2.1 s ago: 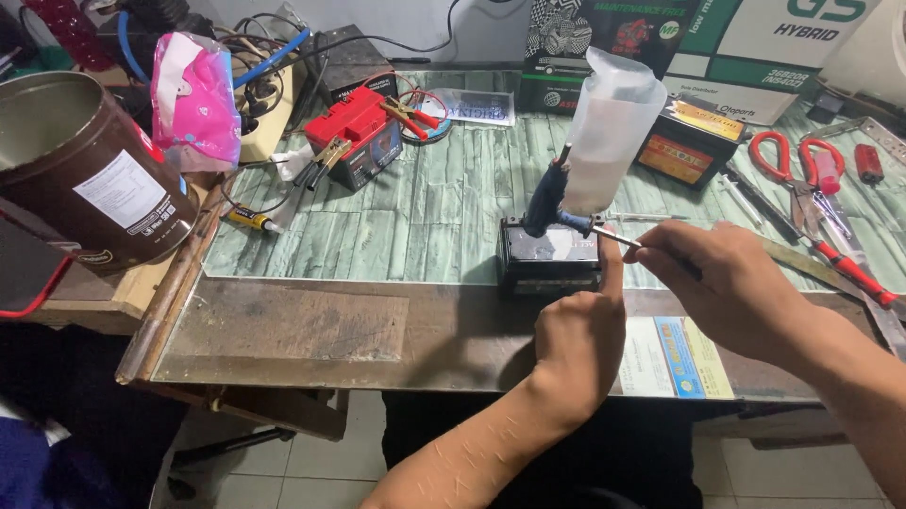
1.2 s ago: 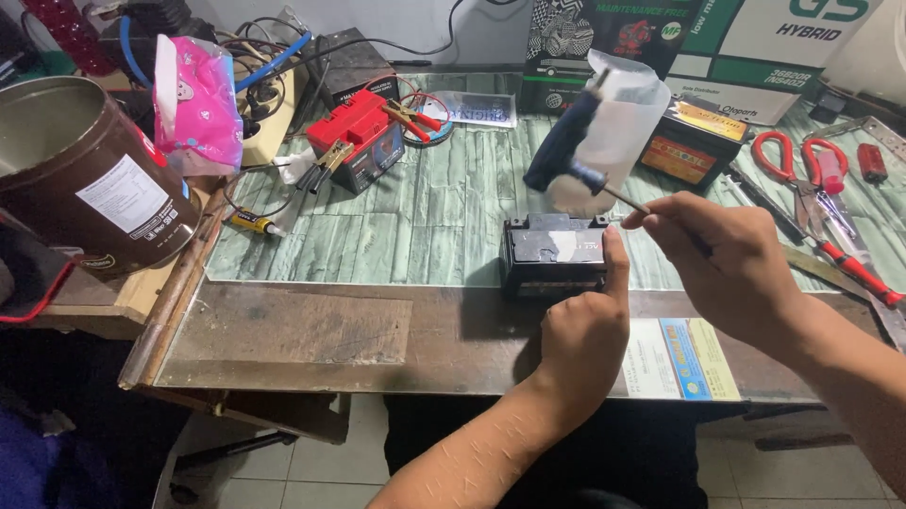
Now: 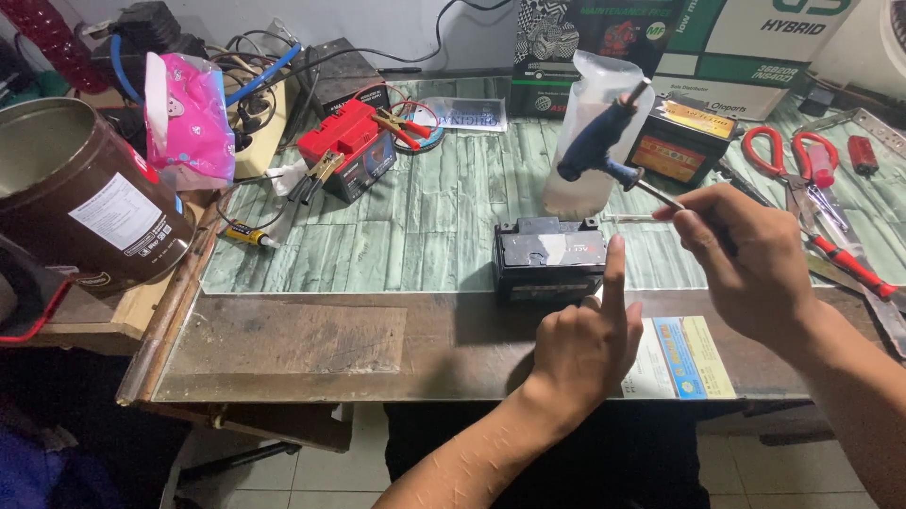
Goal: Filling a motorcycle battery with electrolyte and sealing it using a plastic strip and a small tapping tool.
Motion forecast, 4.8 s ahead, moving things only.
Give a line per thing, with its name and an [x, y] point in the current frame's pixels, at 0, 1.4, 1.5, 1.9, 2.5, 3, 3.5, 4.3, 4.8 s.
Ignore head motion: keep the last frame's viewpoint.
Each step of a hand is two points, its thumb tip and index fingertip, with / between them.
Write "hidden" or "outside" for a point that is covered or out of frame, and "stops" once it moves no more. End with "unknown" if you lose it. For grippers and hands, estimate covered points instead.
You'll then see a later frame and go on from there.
blue T-handle wrench: [623, 174] [622, 233] [619, 232] [562, 232] [542, 251] [587, 184] [552, 223] [619, 199] [672, 223]
left hand: [637, 315]/[612, 246] [562, 309]/[585, 246] [575, 314]/[589, 247] [589, 326]/[585, 246] [594, 321]/[585, 249] [591, 320]/[583, 249] [589, 321]/[584, 249] [586, 321]/[583, 250] [573, 314]/[540, 259]
right hand: [676, 218]/[665, 213] [658, 266]/[643, 285] [655, 264]/[637, 281] [633, 258]/[626, 260] [608, 281]/[611, 287] [653, 228]/[635, 236] [622, 245]/[613, 255] [688, 236]/[676, 236] [740, 269]/[722, 271]

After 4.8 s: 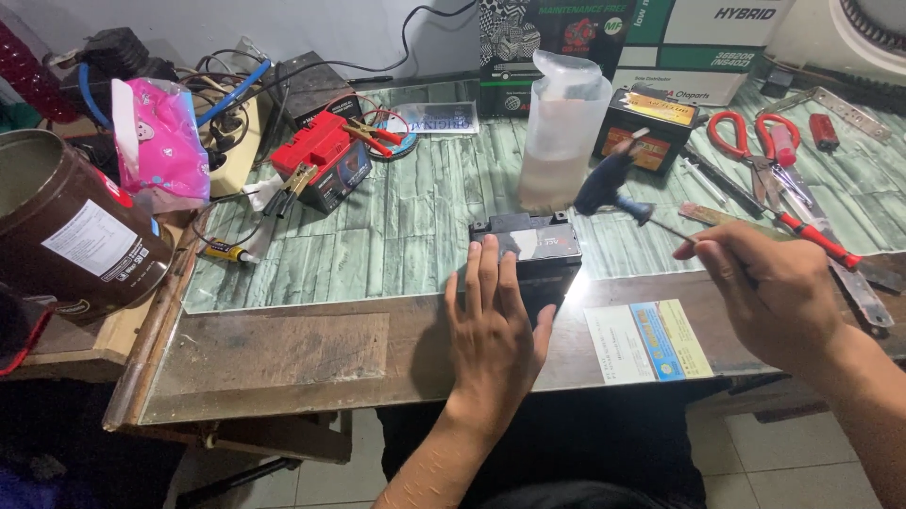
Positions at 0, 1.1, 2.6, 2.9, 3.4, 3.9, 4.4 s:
blue T-handle wrench: [636, 211] [633, 214] [524, 182] [504, 226] [511, 226] [899, 205] [895, 226]
left hand: [550, 307]/[511, 256] [524, 290]/[458, 245] [628, 244]/[620, 247] [636, 239]/[616, 231] [627, 249]/[611, 231] [644, 255]/[650, 247] [639, 276]/[653, 295]
right hand: [702, 251]/[687, 254] [702, 252]/[681, 258] [602, 229]/[596, 235] [577, 247]/[589, 258] [587, 243]/[588, 249] outside/[897, 267] outside

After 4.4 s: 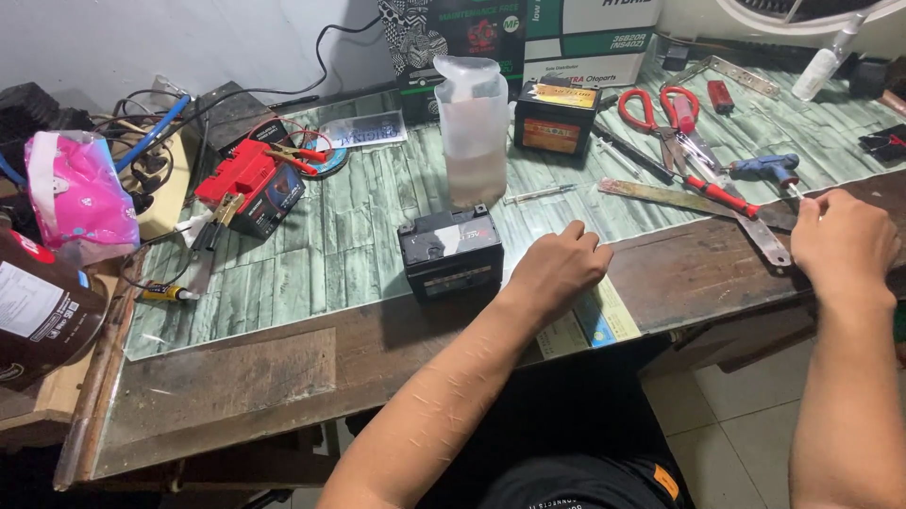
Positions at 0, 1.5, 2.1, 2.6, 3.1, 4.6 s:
thin clear syringe: [539, 192] [539, 192] [587, 194] hidden hidden [545, 224]
left hand: [568, 255]/[581, 270] [609, 278]/[580, 284] [607, 257]/[578, 271] [591, 220]/[577, 222] [579, 228]/[566, 237] [525, 218]/[504, 225]
right hand: [809, 200]/[817, 214] [574, 192]/[567, 180] [580, 184]/[584, 187] [578, 192]/[575, 186] [581, 197]/[564, 197] [592, 198]/[572, 189]

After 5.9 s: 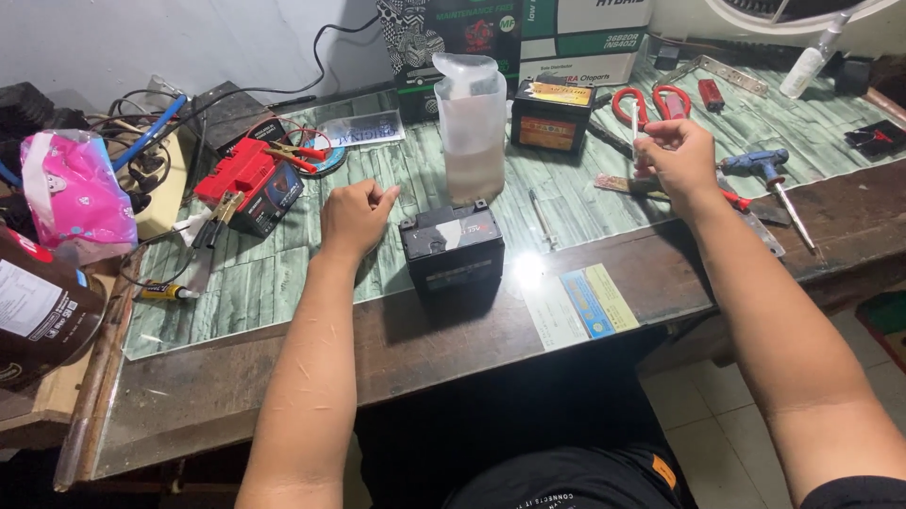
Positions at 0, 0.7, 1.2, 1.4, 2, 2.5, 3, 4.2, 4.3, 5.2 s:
black battery with torn grey label: [453, 249] [453, 249] [453, 249] [453, 249] [302, 268] [290, 254] [286, 247] stops
black battery with orange label: [551, 117] [551, 117] [551, 119] [551, 118] [559, 113] [659, 79] [491, 264] [494, 255] [495, 255] [492, 263]
battery cover strip with yellow label: [558, 93] [558, 93] [553, 96] [556, 96] [562, 92] [687, 40] [491, 261] stops
red and black screwdriver: [732, 199] [732, 199] [732, 199] [732, 199] [732, 199] [732, 199] [732, 199] [732, 199] [732, 199] [773, 178]
thin white stick: [634, 134] hidden hidden hidden hidden [608, 152] stops
left hand: [397, 191]/[380, 211] [403, 199]/[392, 186] [386, 161]/[399, 165] [474, 283]/[451, 187] [318, 301]/[282, 237] [308, 279]/[262, 223] [483, 312]/[484, 226] [493, 293]/[487, 224] [494, 293]/[488, 225] [488, 298]/[488, 229]
right hand: [631, 143]/[643, 129] [602, 127]/[611, 119] [547, 131]/[570, 76] [544, 133]/[572, 83] [545, 122]/[580, 77] [663, 98]/[700, 24] [488, 312]/[484, 227] [786, 216]/[797, 210] [779, 216]/[802, 208] [811, 187]/[806, 178]

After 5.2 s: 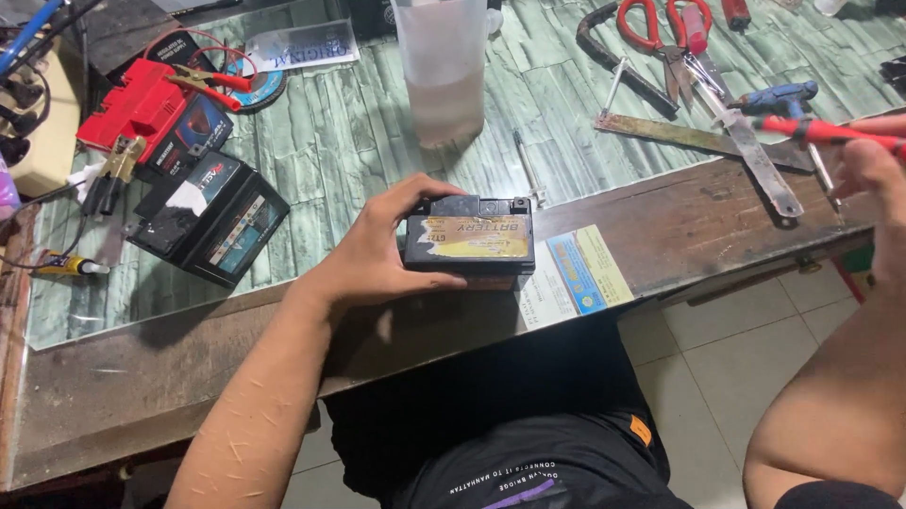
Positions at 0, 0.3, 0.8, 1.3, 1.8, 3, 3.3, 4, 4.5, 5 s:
battery cover strip with yellow label: [470, 238] [470, 238] [470, 238] [470, 238] [470, 238] [503, 243] [475, 227] [409, 190] [370, 168] hidden
red and black screwdriver: [814, 130] [717, 172] [557, 173] [495, 163] [608, 197] [571, 220] [558, 207] [592, 191] [600, 160] [538, 177]
left hand: [464, 288]/[464, 199] [465, 282]/[461, 201] [466, 281]/[458, 203] [466, 280]/[461, 203] [464, 273]/[458, 202] [443, 219]/[450, 204] [512, 313]/[497, 283] [487, 292]/[503, 292] [328, 201]/[349, 172] [412, 184]/[389, 184]
right hand: [852, 139]/[845, 126] [785, 162]/[765, 141] [624, 161]/[618, 137] [504, 178]/[509, 143] [629, 190]/[651, 182] [602, 220]/[600, 213] [590, 208]/[583, 200] [600, 195]/[588, 206] [605, 158]/[629, 183] [538, 250]/[527, 242]

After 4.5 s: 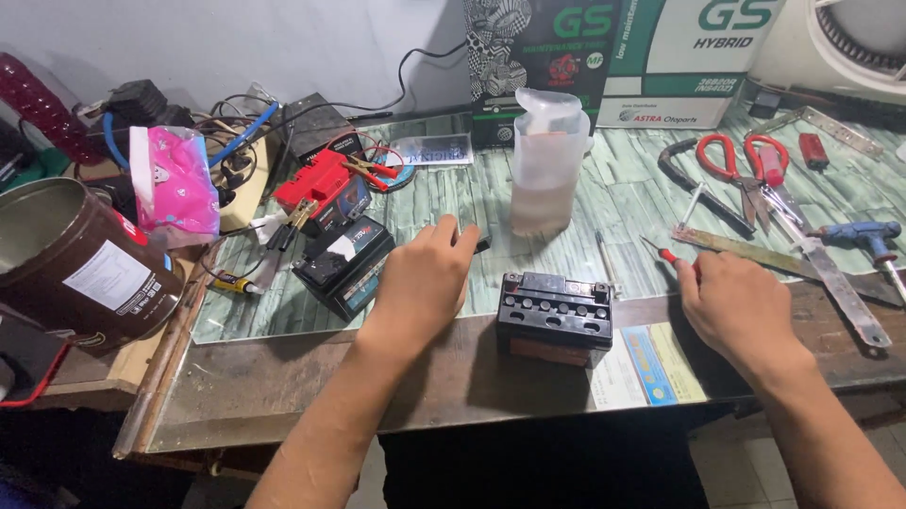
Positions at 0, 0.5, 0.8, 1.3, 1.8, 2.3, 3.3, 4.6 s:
red and black screwdriver: [675, 262] [638, 258] stops
left hand: [442, 264]/[464, 244] [508, 261]/[488, 259] [509, 267]/[497, 270] [508, 268]/[496, 270] [508, 268]/[497, 269] [507, 271]/[495, 272] [511, 251]/[501, 250] [513, 282]/[574, 294]
right hand: [681, 264]/[704, 290] [614, 330]/[604, 322] [602, 331]/[592, 324] [616, 335]/[568, 329] [609, 335]/[609, 322] [598, 318]/[589, 308] [627, 250]/[625, 233] [587, 295]/[588, 289]

